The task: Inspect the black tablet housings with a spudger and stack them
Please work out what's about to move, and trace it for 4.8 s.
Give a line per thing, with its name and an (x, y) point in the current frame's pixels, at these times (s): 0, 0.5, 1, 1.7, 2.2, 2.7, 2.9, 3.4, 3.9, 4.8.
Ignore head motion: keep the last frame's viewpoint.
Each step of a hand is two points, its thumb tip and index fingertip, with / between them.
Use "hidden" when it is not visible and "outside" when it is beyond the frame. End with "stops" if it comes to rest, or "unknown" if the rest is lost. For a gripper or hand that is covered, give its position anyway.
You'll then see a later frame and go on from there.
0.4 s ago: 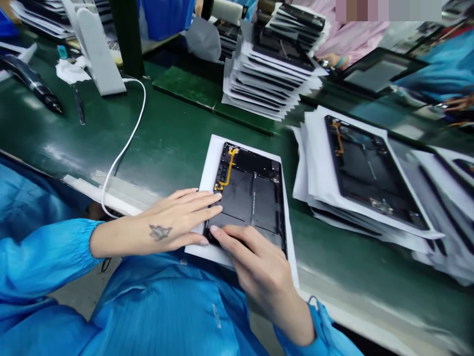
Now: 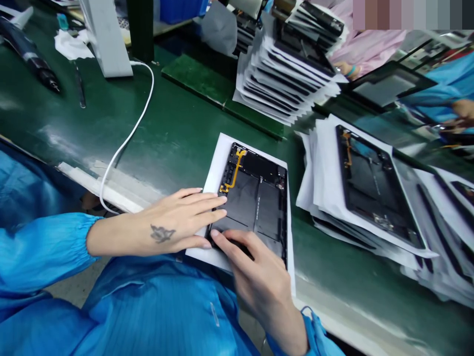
black spudger: (241, 247) hidden hidden (353, 322) (249, 324) (285, 302) (270, 264) (263, 270) (299, 294) (322, 303)
left hand: (210, 242)/(226, 214) (212, 243)/(226, 216) (213, 243)/(226, 217) (192, 232)/(211, 217) (195, 239)/(214, 235) (206, 248)/(222, 237) (209, 250)/(224, 237) (203, 246)/(215, 238) (219, 250)/(225, 241) (242, 182)/(232, 155)
right hand: (234, 244)/(211, 232) (227, 241)/(211, 236) (219, 242)/(214, 246) (297, 267)/(302, 233) (224, 272)/(224, 260) (249, 265)/(243, 258) (238, 242)/(227, 243) (229, 247)/(221, 247) (262, 262)/(253, 262) (287, 269)/(271, 265)

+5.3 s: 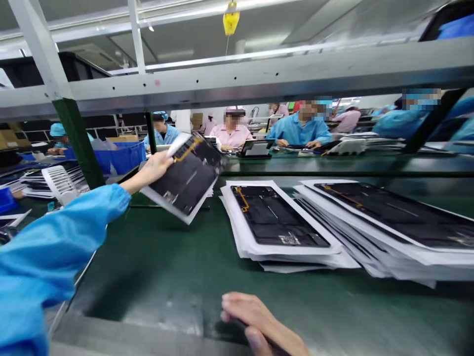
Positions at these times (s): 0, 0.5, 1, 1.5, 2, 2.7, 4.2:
black spudger: (273, 326) (298, 294) (323, 309) (361, 331) outside outside outside
black tablet housing on white sheet: (189, 175) (188, 170) (187, 165) stops
black tablet housing on white sheet: (274, 215) (274, 215) (268, 214) (266, 206) (236, 232) (204, 284) (204, 284)

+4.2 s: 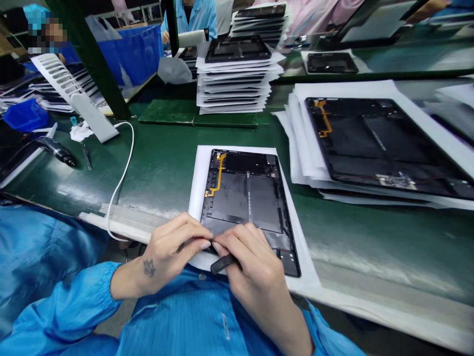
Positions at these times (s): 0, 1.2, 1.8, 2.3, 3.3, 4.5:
black spudger: (224, 262) (208, 274) hidden hidden hidden hidden
left hand: (205, 239)/(213, 238) (185, 243)/(199, 233) (188, 240)/(207, 228) (209, 254)/(219, 216) (207, 250)/(218, 221) (207, 250)/(219, 221)
right hand: (228, 243)/(217, 256) (215, 253)/(201, 239) (236, 253)/(217, 234) (223, 246)/(204, 238) (212, 259)/(206, 252) (209, 253)/(211, 254)

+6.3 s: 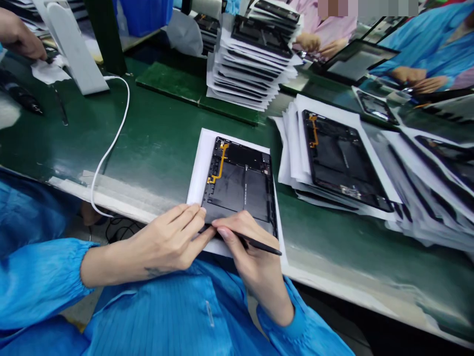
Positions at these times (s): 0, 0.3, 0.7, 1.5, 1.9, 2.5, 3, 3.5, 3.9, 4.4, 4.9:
black spudger: (248, 240) (268, 254) (273, 272) (306, 279) hidden hidden (359, 189) (350, 217) (337, 260) (267, 287) (244, 278)
black tablet housing on white sheet: (240, 190) (240, 190) (240, 190) (242, 191) (289, 24) (276, 25) (269, 32) stops
black tablet housing on white sheet: (343, 158) (343, 158) (343, 158) (343, 158) (343, 158) (343, 158) (347, 146) (355, 131) (315, 161) (236, 190) (238, 187)
left hand: (199, 236)/(212, 225) (193, 234)/(204, 228) (217, 233)/(224, 226) (230, 170)/(230, 158) outside (331, 21)/(343, 1) (311, 166)/(303, 163) (344, 138)/(326, 146) (349, 136)/(318, 146) (204, 176)/(212, 152) (202, 218)/(198, 224)
right hand: (221, 225)/(212, 230) (237, 234)/(228, 237) (242, 246)/(232, 245) (266, 247)/(255, 244) unknown

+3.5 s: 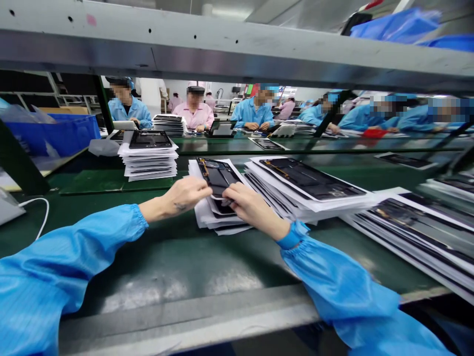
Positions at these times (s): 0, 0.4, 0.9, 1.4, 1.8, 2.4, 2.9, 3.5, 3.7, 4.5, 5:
black spudger: (224, 246) (205, 297) outside outside (134, 348) (135, 335) outside outside (128, 320) (144, 302) hidden
black tablet housing on white sheet: (221, 178) (199, 209) (159, 257) (157, 252) stops
left hand: (205, 190)/(204, 195) (185, 198)/(188, 202) (120, 260)/(127, 232) (119, 314)/(119, 325) (120, 301)/(119, 312) (114, 301)/(120, 300) (102, 314)/(114, 303) (93, 335)/(109, 306) (102, 337)/(113, 307) (118, 321)/(129, 275) (120, 317)/(129, 279)
right hand: (232, 200)/(224, 203) (203, 262)/(194, 263) (147, 354)/(131, 350) (143, 339)/(120, 329) (136, 306)/(123, 321) (130, 305)/(124, 315) (127, 316)/(115, 306) (112, 338)/(115, 303) (115, 338)/(126, 283) (143, 305)/(124, 310) (126, 315)/(127, 317)

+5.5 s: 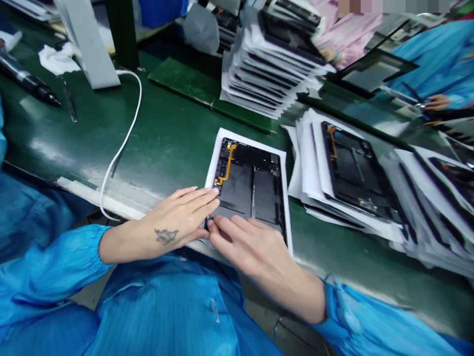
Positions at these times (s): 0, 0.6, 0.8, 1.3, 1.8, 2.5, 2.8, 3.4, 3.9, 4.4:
black spudger: hidden (261, 305) (249, 301) (250, 299) (259, 244) (269, 260) (273, 261) (261, 260) (273, 288) (286, 286)
left hand: (212, 233)/(224, 205) (193, 233)/(211, 225) (189, 228)/(205, 222) (193, 233)/(210, 225) (205, 237)/(220, 225) (201, 236)/(211, 228) (197, 232)/(209, 225) (196, 234)/(208, 224) (223, 240)/(228, 232) (214, 235)/(227, 235)
right hand: (219, 234)/(214, 234) (231, 270)/(223, 245) (220, 257)/(216, 242) (230, 254)/(229, 243) (233, 227)/(221, 230) (236, 238)/(228, 237) (236, 237)/(228, 235) (235, 241)/(225, 240) (244, 257)/(232, 247) (252, 253)/(244, 249)

